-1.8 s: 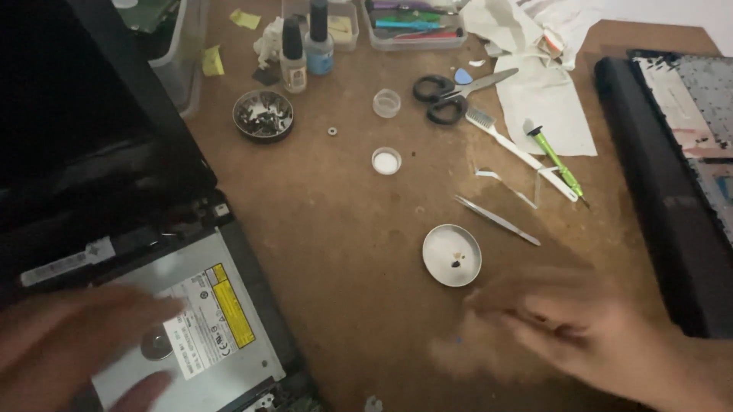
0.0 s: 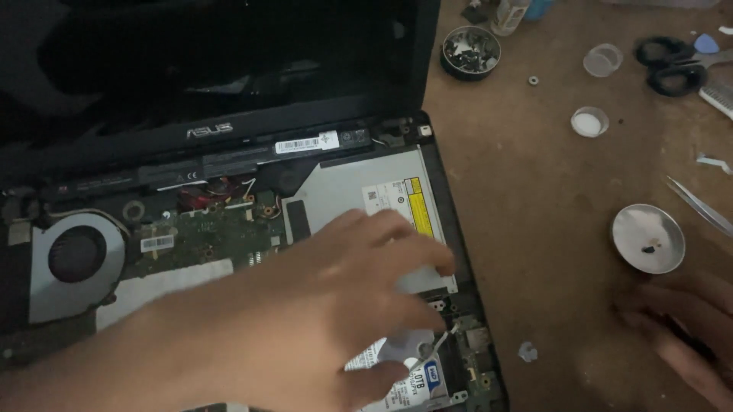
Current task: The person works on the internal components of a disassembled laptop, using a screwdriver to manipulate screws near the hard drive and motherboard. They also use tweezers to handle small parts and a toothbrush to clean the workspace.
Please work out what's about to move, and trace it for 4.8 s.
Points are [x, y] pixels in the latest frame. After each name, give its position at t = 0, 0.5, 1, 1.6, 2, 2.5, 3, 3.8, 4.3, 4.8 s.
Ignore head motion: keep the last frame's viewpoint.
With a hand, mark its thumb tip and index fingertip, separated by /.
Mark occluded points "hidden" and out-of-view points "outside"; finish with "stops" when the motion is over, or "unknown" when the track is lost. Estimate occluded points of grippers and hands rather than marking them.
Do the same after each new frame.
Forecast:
white flat ribbon cable with blue ends: [426, 357] [443, 385] [438, 354] [450, 369] [457, 368] [466, 362] [417, 365] [398, 363] stops
left hand: [404, 374]/[425, 340] [429, 409]/[451, 370] [396, 373]/[414, 365] [356, 336]/[406, 382] [393, 337]/[388, 384] [403, 363]/[360, 375] [325, 324]/[317, 361] [319, 389]/[309, 397] [324, 385]/[311, 392] [328, 406]/[315, 397]
right hand: [656, 328]/[618, 306] [589, 370]/[568, 339] [468, 393]/[454, 336] [485, 387]/[464, 339] [480, 404]/[456, 362] [554, 333]/[548, 333] [496, 374]/[494, 342] [463, 378]/[447, 348] [460, 375]/[460, 367] [464, 374]/[475, 373]

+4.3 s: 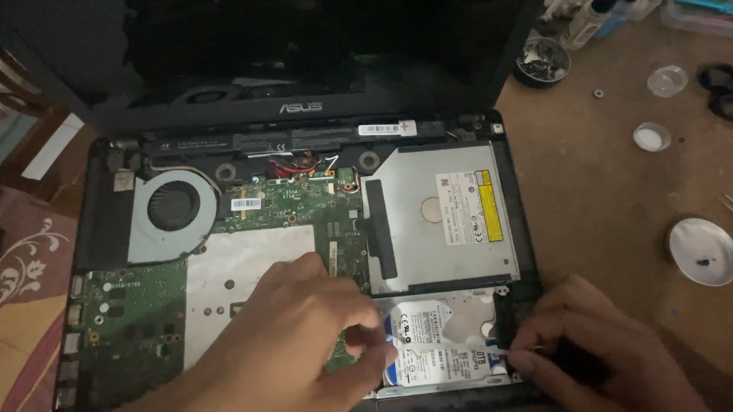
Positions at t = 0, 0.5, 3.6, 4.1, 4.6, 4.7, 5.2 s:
white flat ribbon cable with blue ends: [449, 348] [448, 349] hidden hidden [682, 372] [689, 376] outside
left hand: [390, 353]/[374, 359] [389, 375]/[375, 366] unknown

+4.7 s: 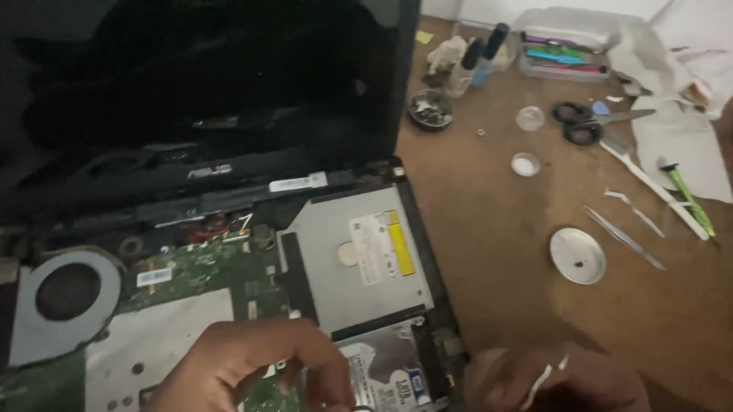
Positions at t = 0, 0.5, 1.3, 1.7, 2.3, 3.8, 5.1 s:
white flat ribbon cable with blue ends: [543, 380] [581, 411] hidden hidden hidden outside outside
left hand: outside/[349, 394] outside unknown
right hand: outside/[502, 408] [543, 380]/[493, 375] unknown

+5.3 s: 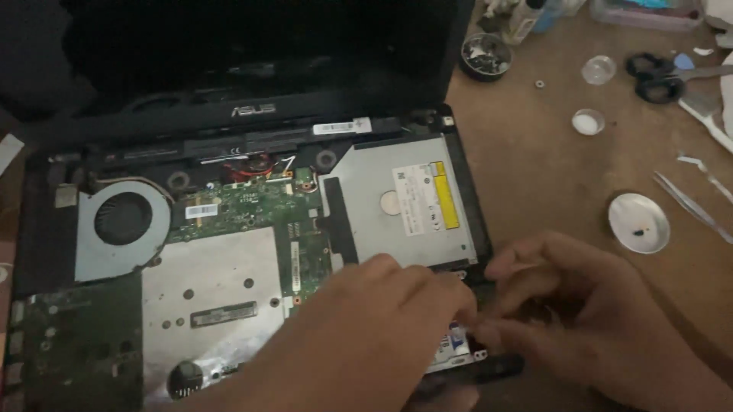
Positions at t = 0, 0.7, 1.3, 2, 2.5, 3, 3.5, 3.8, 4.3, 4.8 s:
white flat ribbon cable with blue ends: [412, 374] [455, 337] [391, 375] [477, 338] [482, 337] [448, 359] [440, 364] [438, 366] [431, 380] [423, 389]
left hand: [477, 393]/[461, 326] [455, 339]/[450, 332] [458, 347]/[451, 333] [463, 347]/[460, 340] [472, 348]/[462, 334] [470, 347]/[470, 334] [478, 345]/[472, 338] [478, 349]/[470, 336] [469, 345]/[472, 336] [469, 342]/[475, 340]
right hand: [481, 333]/[491, 282] [511, 360]/[490, 345] [485, 368]/[480, 351] [530, 370]/[511, 345] [534, 363]/[507, 343] [536, 361]/[505, 342] [539, 357]/[505, 344] [538, 361]/[510, 346] [524, 377]/[495, 344] [528, 381]/[508, 352]

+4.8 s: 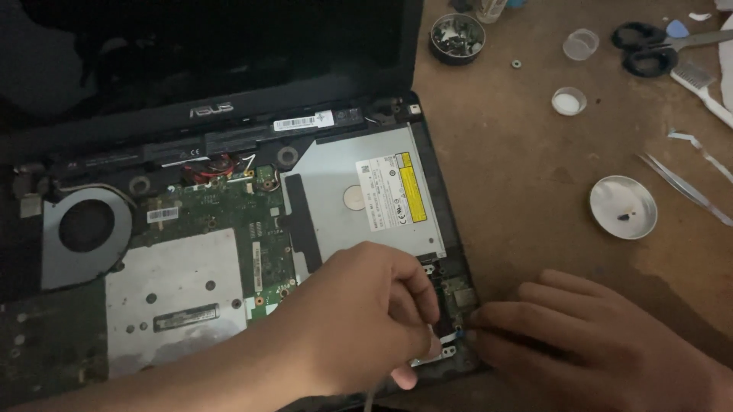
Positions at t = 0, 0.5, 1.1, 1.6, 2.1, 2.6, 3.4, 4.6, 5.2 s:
white flat ribbon cable with blue ends: [376, 391] [440, 361] [447, 343] [452, 329] [453, 331] [450, 337] [454, 334] [455, 336] outside
left hand: [425, 341]/[431, 339] [440, 375]/[428, 356] [417, 354]/[415, 341] [431, 342]/[422, 346] [440, 334]/[426, 344] [435, 340]/[424, 313] [439, 331]/[422, 296] [440, 322]/[430, 306] [446, 328]/[431, 305]
right hand: [492, 380]/[475, 349] [462, 368]/[468, 349] [474, 354]/[462, 334] [469, 351]/[455, 337] [469, 354]/[461, 323] [491, 348]/[471, 332] [494, 353]/[473, 341] [483, 355]/[470, 332] [467, 349]/[463, 330]

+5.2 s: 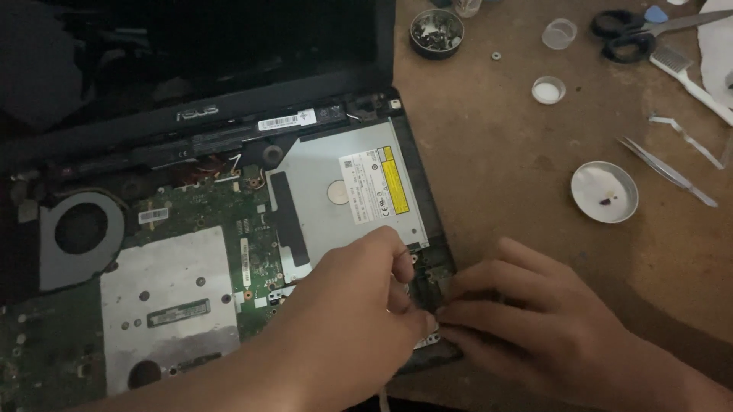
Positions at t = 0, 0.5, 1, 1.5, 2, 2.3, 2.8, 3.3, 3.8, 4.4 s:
white flat ribbon cable with blue ends: [384, 399] [424, 336] [428, 329] [432, 321] [436, 314] [436, 320] stops
left hand: [425, 314]/[411, 292] [426, 360]/[429, 329] [432, 329]/[424, 331] [426, 311]/[405, 339] [426, 322]/[421, 332] [424, 330]/[424, 336] [427, 328]/[426, 334] [425, 322]/[433, 325] stops
right hand: [446, 333]/[442, 315] [452, 340]/[449, 317] [459, 328]/[458, 308] [464, 345]/[467, 321] [466, 360]/[456, 325] [460, 357]/[460, 329] [459, 361]/[460, 323] [478, 370]/[465, 319] [470, 362]/[462, 323] [466, 365]/[462, 328]

